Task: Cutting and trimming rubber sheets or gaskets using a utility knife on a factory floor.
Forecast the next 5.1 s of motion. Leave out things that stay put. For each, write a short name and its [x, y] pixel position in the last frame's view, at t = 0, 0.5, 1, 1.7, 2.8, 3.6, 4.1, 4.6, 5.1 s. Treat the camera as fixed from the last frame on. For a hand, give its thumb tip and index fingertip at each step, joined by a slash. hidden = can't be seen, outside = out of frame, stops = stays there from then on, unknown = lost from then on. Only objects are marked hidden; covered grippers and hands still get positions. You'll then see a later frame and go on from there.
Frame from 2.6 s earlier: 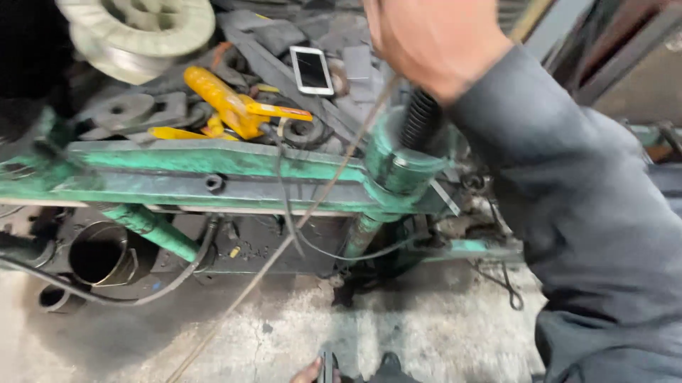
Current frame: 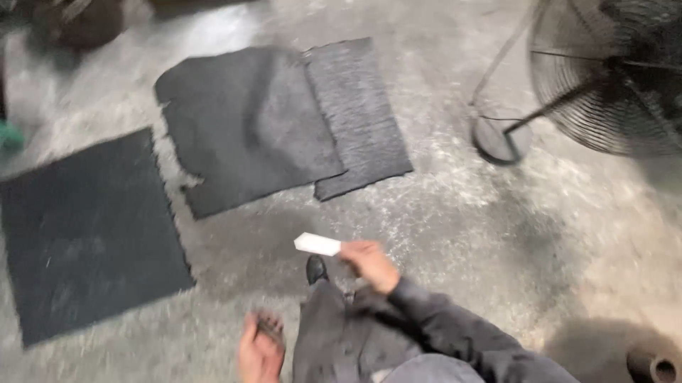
metal utility knife handle: [270, 329] [278, 288] [318, 255] [323, 253] [310, 294] [275, 258] [264, 226] [227, 249] [246, 354]
silver snap-off blade: [319, 245] hidden hidden [341, 252] [321, 285] [297, 254] [295, 223] [248, 232] [186, 328]
left hand: [244, 322]/[256, 317] [263, 278]/[273, 278] [319, 242]/[322, 240] [327, 252]/[332, 248] [317, 287]/[318, 284] [287, 256]/[288, 258] [277, 226]/[274, 227] [241, 239]/[239, 240] [243, 352]/[239, 339]

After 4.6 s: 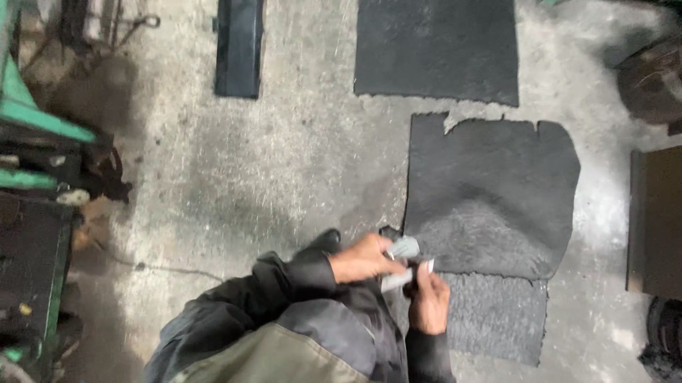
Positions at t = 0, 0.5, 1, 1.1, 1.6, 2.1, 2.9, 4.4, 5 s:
metal utility knife handle: [399, 251] [289, 240] [260, 255] [260, 252] [256, 247] [254, 246] [263, 248] [270, 249] [265, 252]
silver snap-off blade: [405, 276] [345, 202] [258, 200] [253, 197] [238, 194] [240, 198] [247, 204] stops
left hand: [402, 275]/[402, 267] [292, 245]/[307, 239] [265, 254]/[272, 243] [265, 252]/[272, 244] [262, 253]/[270, 248] [259, 252]/[268, 247] [260, 240]/[265, 230] [257, 234]/[262, 227] [251, 237]/[259, 231]
right hand: [425, 264]/[409, 280] [352, 193]/[345, 199] [260, 186]/[265, 206] [254, 190]/[260, 204] [238, 197]/[240, 203] [239, 199]/[245, 208] [246, 211]/[249, 216] stops

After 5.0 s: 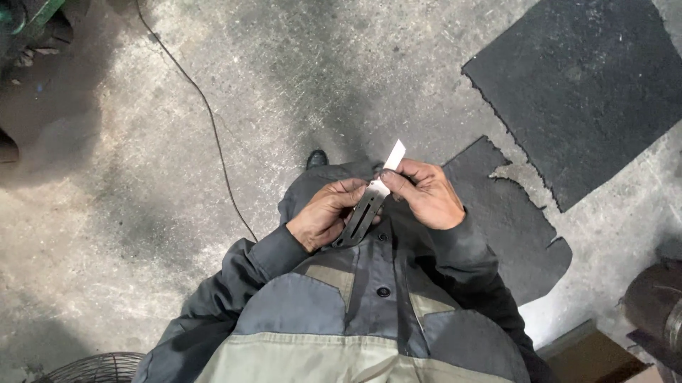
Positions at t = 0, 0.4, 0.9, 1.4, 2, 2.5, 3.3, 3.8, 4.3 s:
metal utility knife handle: [361, 215] [361, 215] [357, 214] [359, 211] [354, 208] [354, 207] [358, 205] [367, 204] [386, 153]
silver snap-off blade: [391, 163] [392, 163] [392, 163] [397, 165] [401, 165] [406, 165] [411, 167] [416, 165] [439, 135]
left hand: [361, 188]/[372, 189] [363, 191]/[374, 191] [354, 188]/[367, 196] [357, 198]/[364, 193] [362, 190]/[376, 186] [366, 187]/[374, 189] [364, 182]/[371, 190] [370, 189]/[378, 190] [370, 151]/[376, 144]
right hand: [387, 175]/[379, 176] [386, 179]/[380, 181] [386, 179]/[379, 182] [388, 181]/[383, 185] [390, 182]/[383, 184] [395, 182]/[388, 182] [399, 183]/[390, 179] [401, 182]/[394, 179] [424, 153]/[421, 142]

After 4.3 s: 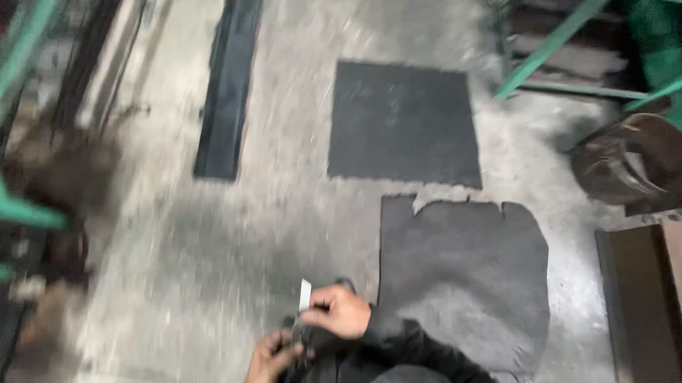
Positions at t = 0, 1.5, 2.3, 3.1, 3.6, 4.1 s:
metal utility knife handle: [299, 336] [342, 291] [316, 268] [336, 292] [328, 287] [329, 277]
silver snap-off blade: [305, 297] [366, 248] [321, 254] [348, 255] [332, 241] [340, 221]
left hand: [300, 343]/[301, 334] [348, 308]/[338, 283] [318, 257]/[326, 253] [339, 300]/[338, 283] [330, 288]/[328, 274] [332, 280]/[331, 259]
right hand: [306, 316]/[300, 311] [355, 285]/[355, 284] [331, 268]/[333, 266] [349, 293]/[354, 287] [378, 273]/[368, 263] [379, 268]/[373, 265]

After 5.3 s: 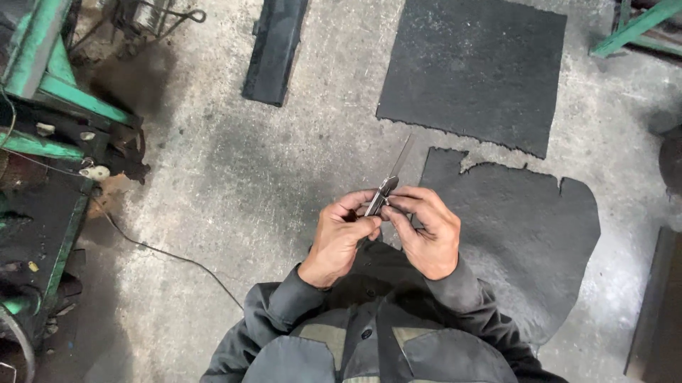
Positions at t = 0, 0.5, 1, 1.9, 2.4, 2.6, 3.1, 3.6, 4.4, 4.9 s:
metal utility knife handle: [378, 202] [370, 213] [362, 221] [370, 201] [361, 204] [365, 206] [384, 214] [373, 233] stops
silver snap-off blade: [401, 155] [398, 158] [397, 159] [395, 160] [384, 163] [388, 167] [403, 178] [396, 181] stops
left hand: [377, 221]/[381, 195] [378, 219]/[381, 199] [361, 214]/[369, 196] [367, 215]/[372, 201] [360, 218]/[363, 203] [361, 218]/[365, 200] [376, 229]/[380, 216] [368, 230]/[373, 219] [367, 227]/[369, 214] [365, 228]/[366, 213]
right hand: [390, 210]/[395, 199] [389, 207]/[394, 196] [379, 212]/[383, 200] [384, 212]/[389, 201] [378, 220]/[379, 206] [379, 223]/[378, 208] [388, 233]/[394, 218] [387, 235]/[392, 216] stops

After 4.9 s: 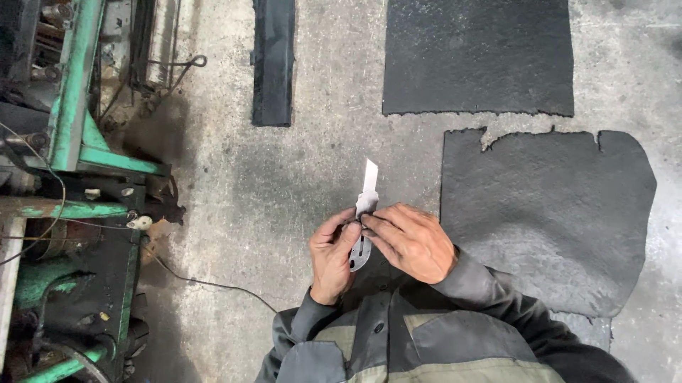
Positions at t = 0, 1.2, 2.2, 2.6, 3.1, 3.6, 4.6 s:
metal utility knife handle: [361, 231] [364, 217] [358, 216] [360, 212] [360, 215] [362, 219] [360, 223]
left hand: [355, 228]/[353, 212] [360, 230]/[354, 209] [355, 221]/[350, 202] [354, 218]/[349, 198] [356, 218]/[351, 199] stops
right hand: [370, 237]/[365, 216] [369, 236]/[370, 219] [367, 225]/[371, 210] [366, 218]/[376, 217] [377, 230]/[368, 218] [371, 226]/[376, 212] [365, 233]/[381, 223]

